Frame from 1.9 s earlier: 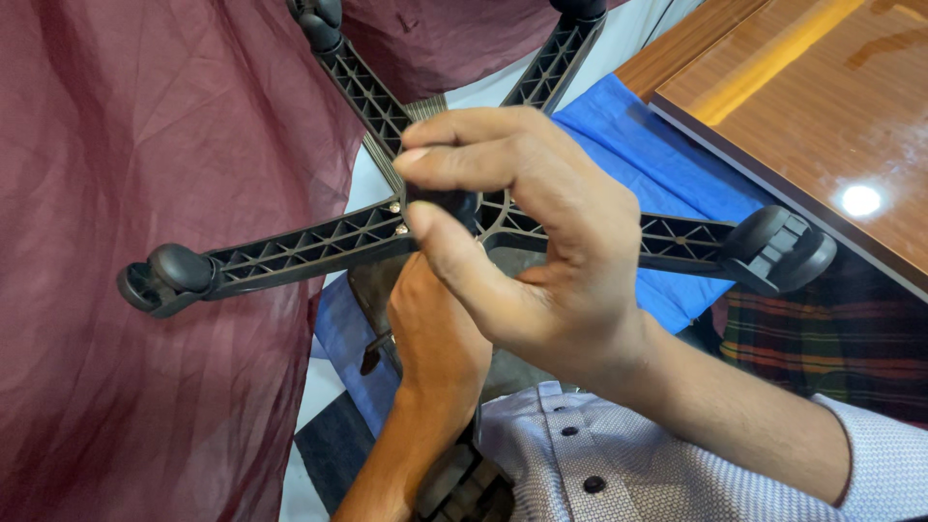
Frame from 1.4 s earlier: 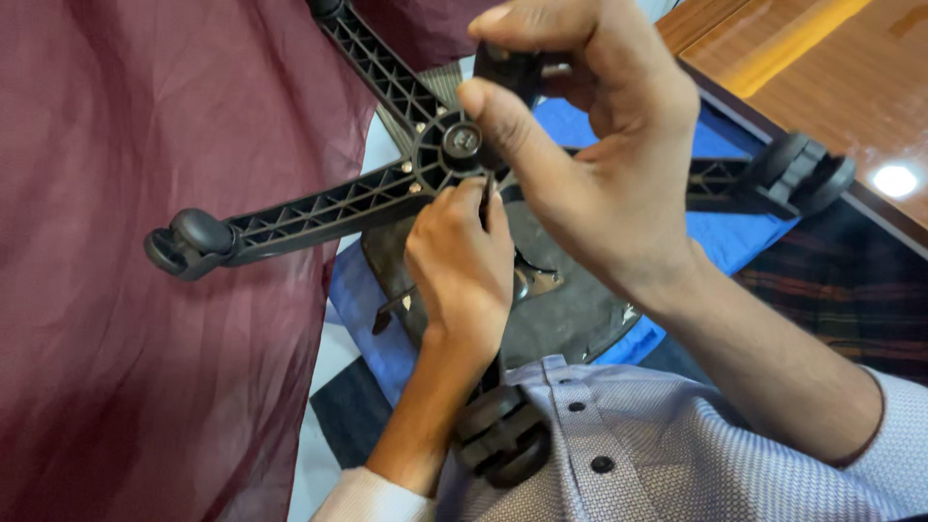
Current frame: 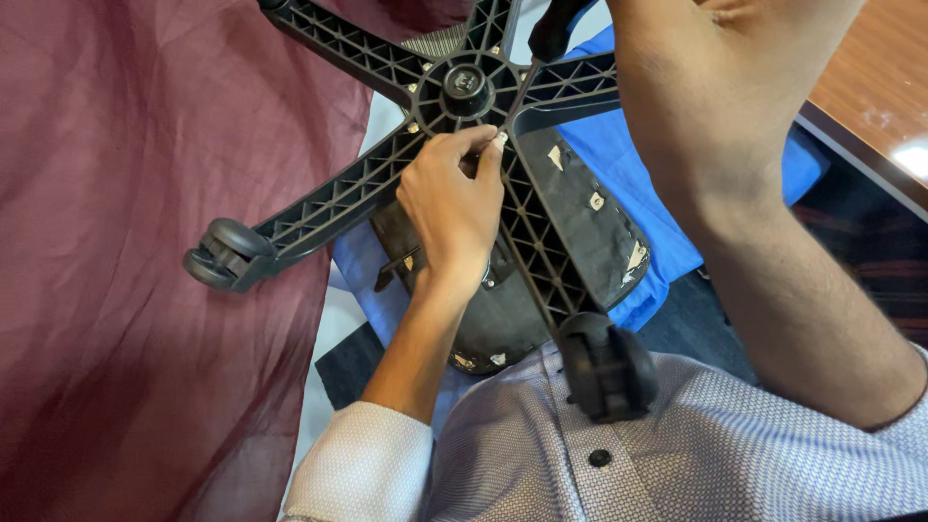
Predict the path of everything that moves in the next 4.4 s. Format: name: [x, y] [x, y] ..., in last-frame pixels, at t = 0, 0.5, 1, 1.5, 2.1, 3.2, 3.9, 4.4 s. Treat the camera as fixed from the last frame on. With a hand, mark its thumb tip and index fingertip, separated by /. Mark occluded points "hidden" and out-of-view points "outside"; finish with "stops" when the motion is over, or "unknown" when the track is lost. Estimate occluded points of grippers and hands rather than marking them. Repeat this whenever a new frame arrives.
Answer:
black-handled screwdriver: [551, 32] [517, 44] [521, 46] [506, 13] [490, 10] [490, 37] [490, 5] [504, 32]
black five-legged chair base with casters: [464, 90] [462, 84] [467, 92] [461, 98] [462, 101] [465, 116] [466, 109] [465, 119]
left hand: [498, 140]/[490, 132] [487, 150]/[474, 117] [497, 145]/[492, 126] [496, 134]/[486, 135] [500, 147]/[488, 144] [507, 169]/[493, 169] [501, 164]/[492, 152] [502, 170]/[490, 152]
right hand: outside/[639, 16] outside outside outside outside [430, 36]/outside [454, 17]/outside [462, 18]/outside

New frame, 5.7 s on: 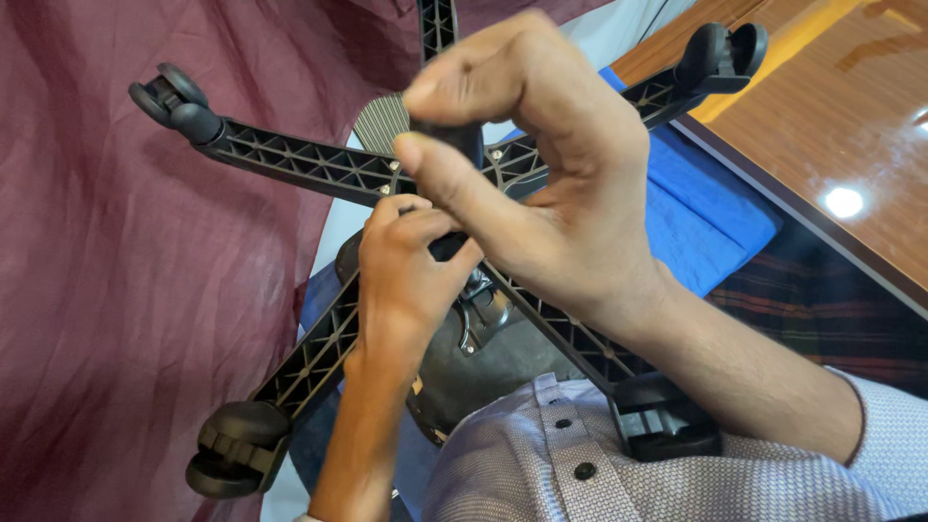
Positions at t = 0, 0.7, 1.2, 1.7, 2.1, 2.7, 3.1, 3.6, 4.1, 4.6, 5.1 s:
black-handled screwdriver: [451, 148] [456, 133] [467, 124] [467, 130] [448, 125] [456, 148] [440, 150] [458, 121] [454, 108] [445, 140] [468, 133]
right hand: [405, 151]/[430, 114] [415, 139]/[435, 105] [424, 144]/[444, 118] [414, 145]/[442, 106] [424, 144]/[430, 105] [393, 147]/[424, 106] [383, 159]/[412, 113] [425, 137]/[445, 104] [448, 118]/[441, 67] [397, 170]/[421, 97] [441, 119]/[457, 80]

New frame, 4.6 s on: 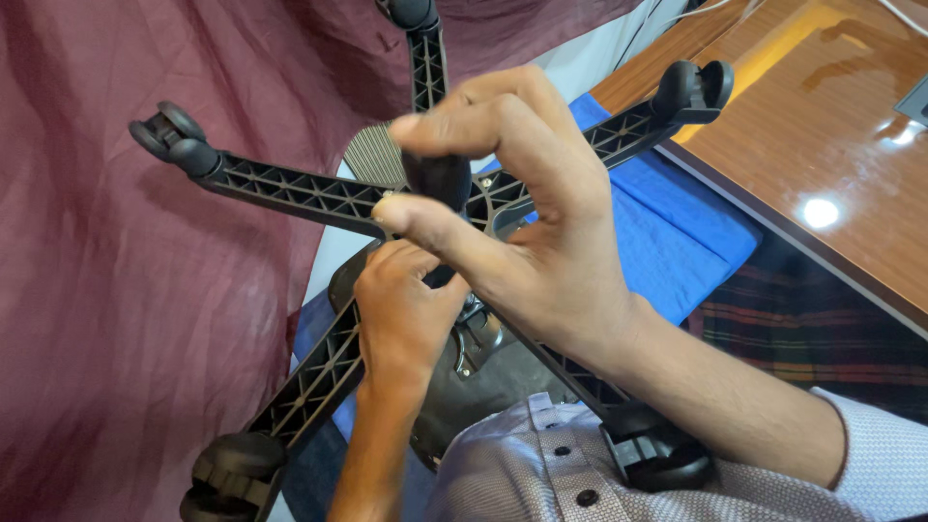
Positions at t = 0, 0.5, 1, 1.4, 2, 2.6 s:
black-handled screwdriver: [438, 181] [459, 173] [452, 171] [450, 178] [451, 169] [446, 162]
right hand: [392, 210]/[414, 141] [433, 161]/[448, 125] [439, 159]/[443, 122] [404, 178]/[427, 138] [409, 175]/[423, 132] [424, 157]/[442, 122]

